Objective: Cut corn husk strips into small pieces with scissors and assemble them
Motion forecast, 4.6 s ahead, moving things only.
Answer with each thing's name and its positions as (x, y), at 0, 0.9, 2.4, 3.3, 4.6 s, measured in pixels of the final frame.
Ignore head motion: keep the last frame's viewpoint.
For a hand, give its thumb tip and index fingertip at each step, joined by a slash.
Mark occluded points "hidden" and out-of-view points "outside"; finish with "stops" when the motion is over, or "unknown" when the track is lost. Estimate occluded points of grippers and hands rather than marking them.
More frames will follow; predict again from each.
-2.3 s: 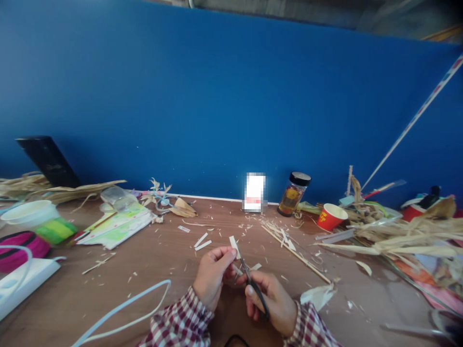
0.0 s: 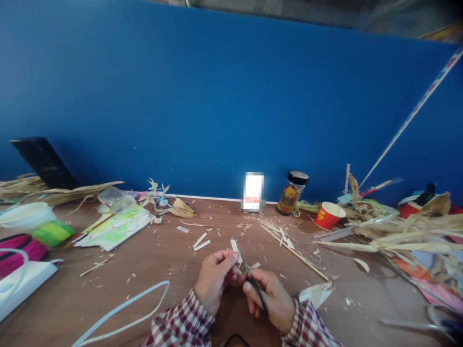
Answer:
black-handled scissors: (250, 279) (269, 261) (267, 261) (250, 281) (250, 283)
short pale corn husk strip: (236, 250) (250, 266) (247, 258) (231, 243) (233, 244)
left hand: (241, 253)/(238, 259) (247, 267)/(246, 269) (250, 266)/(249, 269) (236, 250)/(233, 252) (236, 250)/(235, 252)
right hand: (244, 282)/(239, 285) (254, 267)/(258, 249) (251, 268)/(255, 252) (244, 289)/(237, 282) (243, 287)/(239, 284)

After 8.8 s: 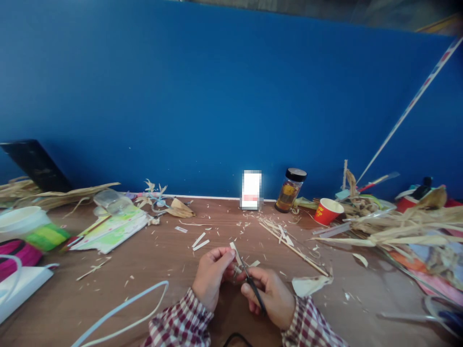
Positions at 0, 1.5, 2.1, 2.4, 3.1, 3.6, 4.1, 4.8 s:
black-handled scissors: (250, 280) (256, 272) (262, 264) (261, 261) (259, 267) (265, 260) (250, 278) (249, 280)
short pale corn husk strip: (235, 252) (202, 239) stops
short pale corn husk strip: hidden (214, 269) (218, 267) (243, 271) (243, 268) (246, 256) (228, 242) (231, 244)
left hand: (237, 249)/(236, 254) (198, 240)/(201, 236) (219, 265)/(214, 269) (244, 272)/(244, 272) (237, 251)/(235, 241) (249, 265)/(246, 268) (233, 249)/(231, 250) (235, 251)/(234, 254)
right hand: (242, 284)/(238, 283) (248, 271)/(244, 267) (254, 261)/(250, 256) (248, 270)/(251, 251) (246, 277)/(247, 263) (248, 269)/(253, 254) (244, 284)/(237, 278) (243, 285)/(237, 282)

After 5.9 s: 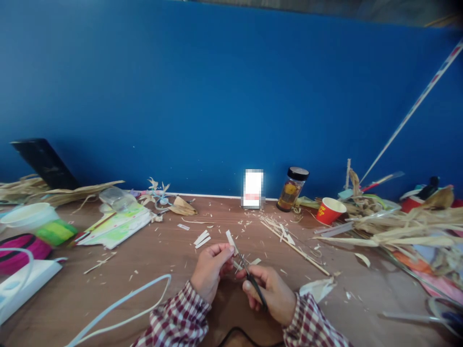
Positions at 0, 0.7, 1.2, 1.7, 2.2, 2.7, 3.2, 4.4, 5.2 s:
black-handled scissors: (250, 276) (249, 277) (250, 277) (250, 277) (249, 277) (249, 276) (249, 277) (265, 259) (264, 259)
short pale corn husk strip: (231, 241) (230, 243) (233, 245) (233, 245) (232, 247) (234, 249) (234, 249) (244, 258) (246, 255)
left hand: (236, 247)/(235, 251) (233, 244)/(232, 249) (237, 246)/(235, 252) (237, 247)/(236, 251) (234, 244)/(232, 248) (236, 246)/(235, 252) (236, 246)/(235, 252) (244, 257)/(242, 259) (251, 261)/(248, 265)
right hand: (242, 282)/(238, 280) (241, 284)/(237, 280) (242, 282)/(238, 280) (242, 282)/(239, 281) (241, 284)/(238, 280) (242, 283)/(238, 280) (242, 282)/(239, 280) (251, 266)/(254, 246) (250, 266)/(253, 252)

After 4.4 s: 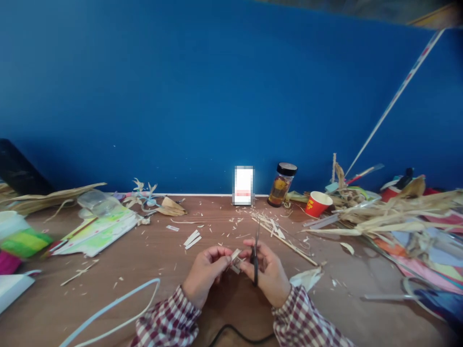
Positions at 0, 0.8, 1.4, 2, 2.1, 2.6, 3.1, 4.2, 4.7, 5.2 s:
black-handled scissors: (255, 255) (255, 255) (243, 276) stops
short pale corn husk strip: (234, 255) (236, 252) (218, 239) stops
left hand: (234, 255)/(232, 257) (241, 258)/(238, 263) (223, 243)/(221, 247) stops
right hand: (242, 263)/(245, 243) (240, 263)/(243, 249) (235, 278)/(230, 271) (235, 283)/(230, 276) stops

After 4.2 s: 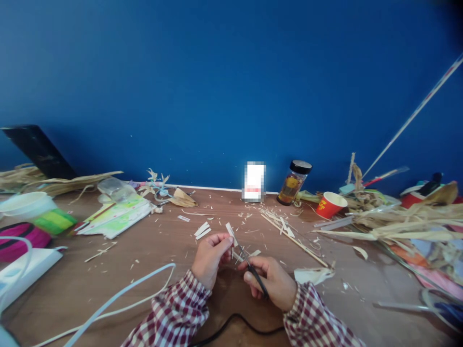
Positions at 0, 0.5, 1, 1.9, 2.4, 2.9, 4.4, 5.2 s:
black-handled scissors: (250, 267) (250, 267) (251, 267) (251, 267) (251, 267) (251, 267) (263, 252) (275, 242)
short pale corn husk strip: (231, 233) (231, 234) (231, 233) (234, 237) (235, 238) (235, 237) (205, 230) (204, 229)
left hand: (236, 237)/(233, 241) (235, 237)/(234, 241) (236, 237)/(234, 241) (238, 238)/(235, 243) (238, 238)/(236, 245) (238, 238)/(236, 243) (209, 228)/(211, 225) (239, 254)/(241, 257)
right hand: (244, 274)/(239, 271) (243, 274)/(239, 270) (243, 274)/(239, 270) (243, 274)/(240, 271) (243, 272)/(240, 269) (244, 272)/(240, 270) (255, 251)/(250, 248) (268, 238)/(262, 237)

